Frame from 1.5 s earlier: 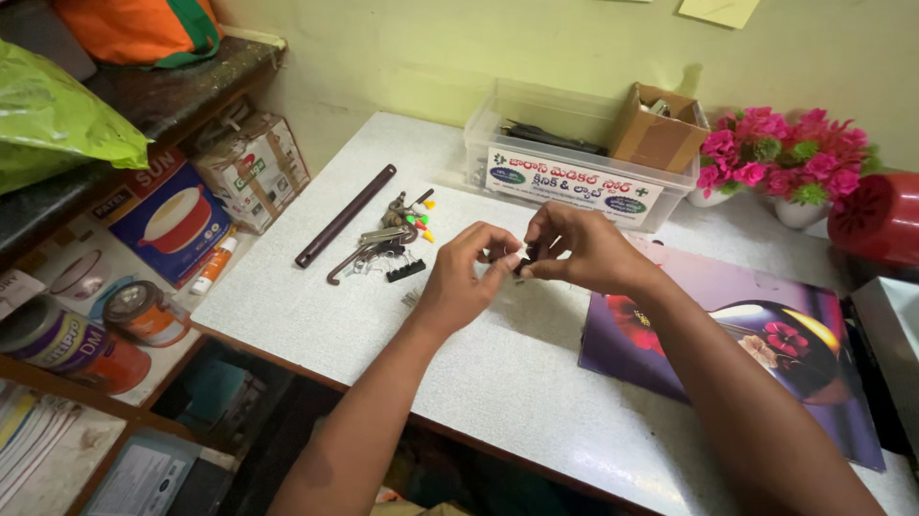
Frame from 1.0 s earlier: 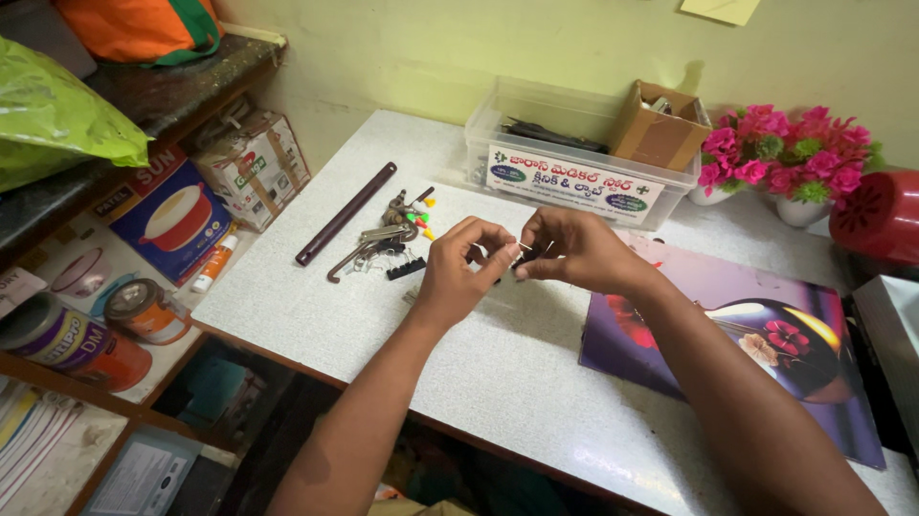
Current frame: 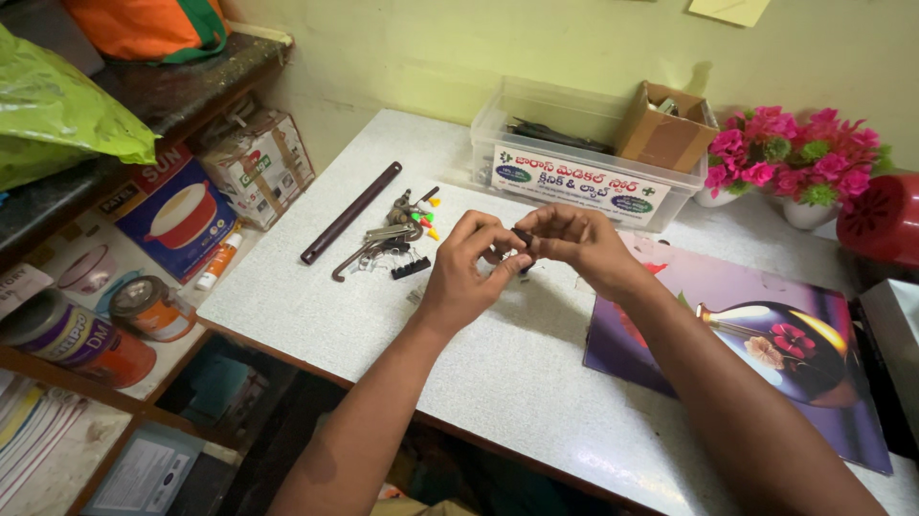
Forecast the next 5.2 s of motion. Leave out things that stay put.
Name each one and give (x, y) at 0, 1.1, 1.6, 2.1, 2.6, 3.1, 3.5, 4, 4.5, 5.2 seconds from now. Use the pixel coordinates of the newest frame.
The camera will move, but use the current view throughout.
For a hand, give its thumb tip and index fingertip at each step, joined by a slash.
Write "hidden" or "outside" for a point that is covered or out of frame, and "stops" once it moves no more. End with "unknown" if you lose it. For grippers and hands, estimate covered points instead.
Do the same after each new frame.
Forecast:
black binder clip: (521, 238) (516, 246) (515, 263) (507, 259) hidden hidden hidden hidden hidden hidden
black binder clip: (421, 264) (421, 264) (417, 266) (413, 268) (443, 248) (461, 265) (461, 260) (472, 265) (490, 257) (491, 259)
left hand: (528, 260)/(521, 246) (522, 256)/(519, 232) (445, 207)/(443, 204) (423, 275)/(412, 256) (437, 247)/(443, 247) (456, 257)/(475, 248) (450, 249)/(470, 248) (470, 268)/(479, 265) (464, 271)/(453, 264) (439, 256)/(427, 237)
right hand: (534, 246)/(523, 229) (528, 238)/(520, 252) (520, 250)/(517, 262) (513, 254)/(513, 248) (485, 282)/(477, 257) (476, 283)/(471, 280) (479, 275)/(478, 277) (486, 274)/(484, 276) (482, 274)/(487, 277) (490, 265)/(493, 269)

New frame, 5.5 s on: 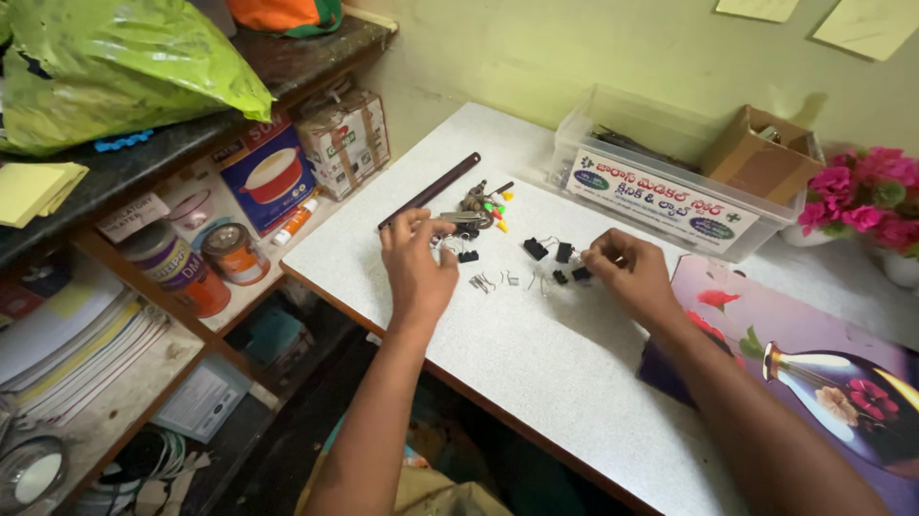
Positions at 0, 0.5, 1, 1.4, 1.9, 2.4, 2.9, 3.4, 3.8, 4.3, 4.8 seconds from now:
black binder clip: (467, 257) (472, 256) (521, 275) (531, 332) (531, 327) (556, 270) (552, 281) (546, 285) (546, 282) (541, 281) (523, 258)
left hand: (450, 255)/(451, 237) (476, 258)/(465, 235) (523, 274)/(523, 270) (533, 276)/(537, 265) (527, 263)/(524, 265) (537, 279)/(530, 276) (533, 276)/(527, 279) (532, 285)/(523, 291) (535, 278)/(528, 285) (547, 295)/(537, 297) (529, 265)/(509, 264)
right hand: (587, 257)/(592, 265) (599, 260)/(599, 265) (549, 286)/(556, 262) (536, 294)/(532, 268) (526, 346)/(515, 318) (559, 272)/(548, 261) (560, 280)/(544, 271) (552, 288)/(542, 281) (552, 284)/(543, 276) (548, 291)/(540, 276) (541, 289)/(536, 255)

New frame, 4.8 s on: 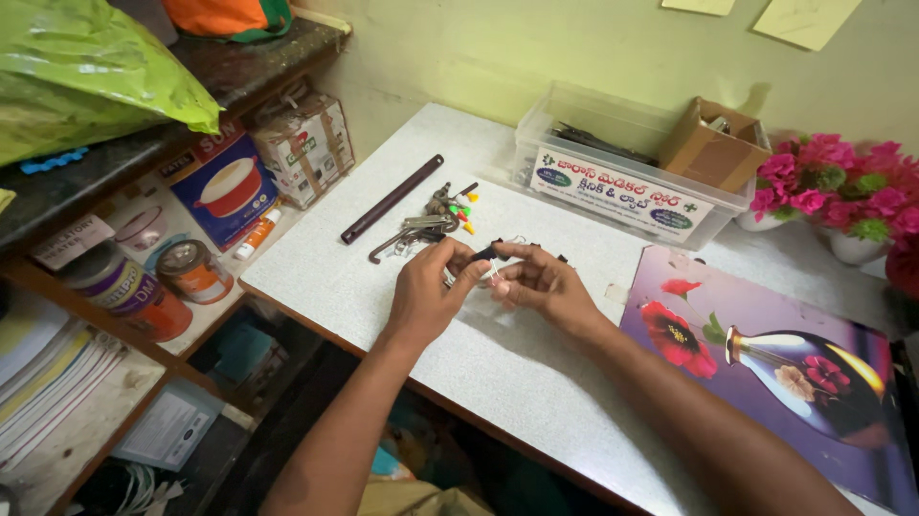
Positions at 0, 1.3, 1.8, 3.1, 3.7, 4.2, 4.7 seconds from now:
black binder clip: (484, 257) (538, 269) hidden hidden hidden hidden hidden
black binder clip: (432, 237) (432, 237) (432, 237) (422, 237) (531, 212) (535, 222) (539, 225)
left hand: (489, 264)/(470, 264) (440, 269)/(443, 247) (448, 286)/(460, 271) (418, 249)/(412, 225) (525, 223)/(528, 222) (535, 244)/(546, 242) (539, 249)/(550, 245)
right hand: (504, 286)/(497, 252) (540, 250)/(552, 252) (536, 260)/(540, 252) (505, 303)/(498, 286) (542, 256)/(554, 233) (556, 252)/(561, 245) (556, 246)/(560, 246)

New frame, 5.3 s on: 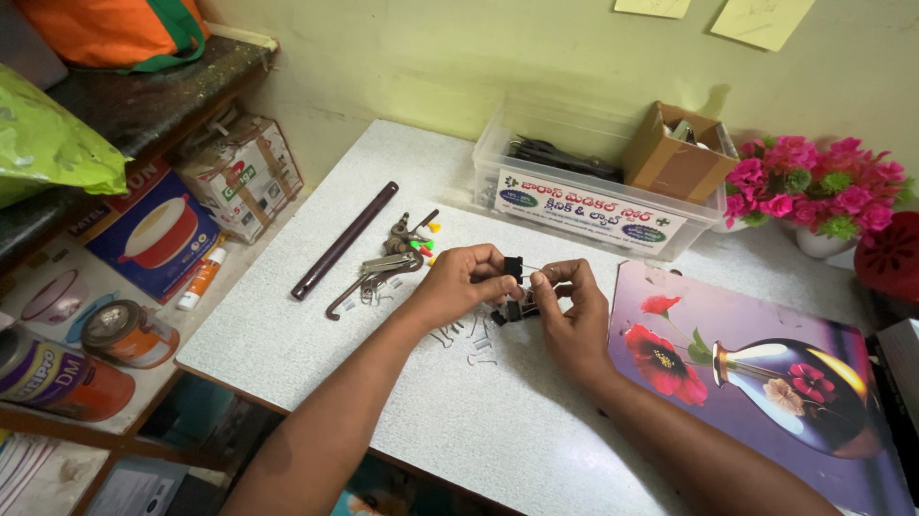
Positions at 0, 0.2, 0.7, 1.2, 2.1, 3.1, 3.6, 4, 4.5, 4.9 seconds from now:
small round metal fitting: hidden hidden hidden hidden hidden hidden (419, 211) (426, 205) (452, 247) (451, 257)
left hand: (513, 282)/(512, 279) (519, 282)/(510, 280) (518, 266)/(524, 264) (486, 242)/(522, 265) (519, 279)/(512, 271) (421, 251)/(415, 212) (396, 231)/(395, 208) (412, 232)/(404, 217) (421, 245)/(415, 235) (431, 228)/(425, 222)
right hand: (534, 280)/(544, 281) (533, 280)/(542, 281) (521, 291)/(524, 271) (511, 309)/(496, 276) (543, 275)/(540, 270) (484, 301)/(476, 281) (434, 227)/(410, 215) (448, 210)/(435, 205) (470, 248)/(461, 245) (457, 246)/(454, 216)

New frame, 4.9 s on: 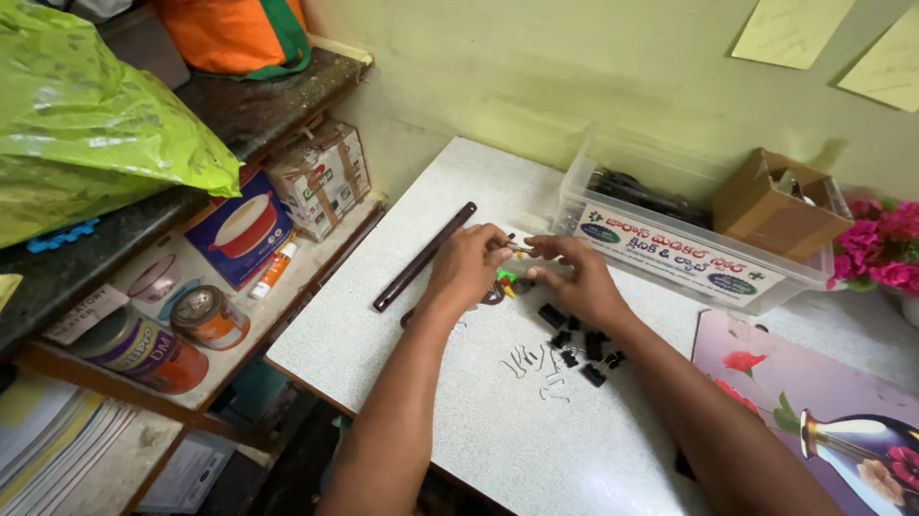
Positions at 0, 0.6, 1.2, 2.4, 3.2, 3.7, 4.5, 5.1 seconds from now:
small silver metal clip: (514, 251) (532, 244) (526, 250) (541, 244) stops
left hand: (509, 253)/(502, 245) (530, 253)/(526, 241) (517, 254)/(536, 238) (532, 243)/(538, 239) (541, 250)/(535, 248) (551, 260)/(540, 259) (557, 263)/(541, 258) (549, 254)/(539, 253)
right hand: (532, 273)/(532, 243) (550, 251)/(549, 244) (536, 262)/(532, 253) (555, 245)/(551, 238) (555, 247)/(549, 241) (549, 252)/(538, 243) (558, 243)/(536, 242) (559, 238)/(540, 235)

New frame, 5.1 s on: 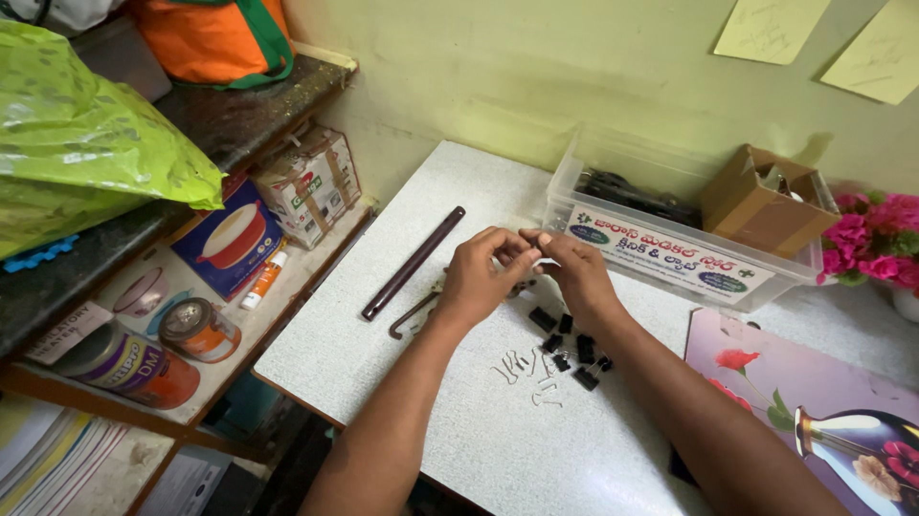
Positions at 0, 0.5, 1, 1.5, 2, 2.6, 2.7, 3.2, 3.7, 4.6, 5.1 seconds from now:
small silver metal clip: (534, 249) (532, 247) (532, 249) (528, 252) (516, 248) (527, 249) (521, 246) (537, 255) hidden hidden hidden
thin dark metal rod: hidden hidden hidden hidden hidden hidden hidden (477, 256) (480, 256) (517, 251) (518, 257)
left hand: (537, 257)/(526, 256) (530, 250)/(526, 252) (531, 253)/(527, 255) (524, 255)/(515, 252) (505, 246)/(508, 241) (520, 258)/(519, 248) (514, 249)/(512, 241) (434, 252)/(419, 244) (466, 259)/(469, 244) (504, 253)/(506, 245) (502, 250)/(501, 248)
right hand: (547, 240)/(528, 238) (543, 240)/(529, 230) (541, 241)/(528, 233) (536, 245)/(524, 234) (529, 261)/(522, 246) (538, 247)/(534, 239) (529, 258)/(527, 251) (552, 262)/(549, 251) (531, 261)/(521, 252) (509, 270)/(519, 228) (505, 271)/(510, 244)

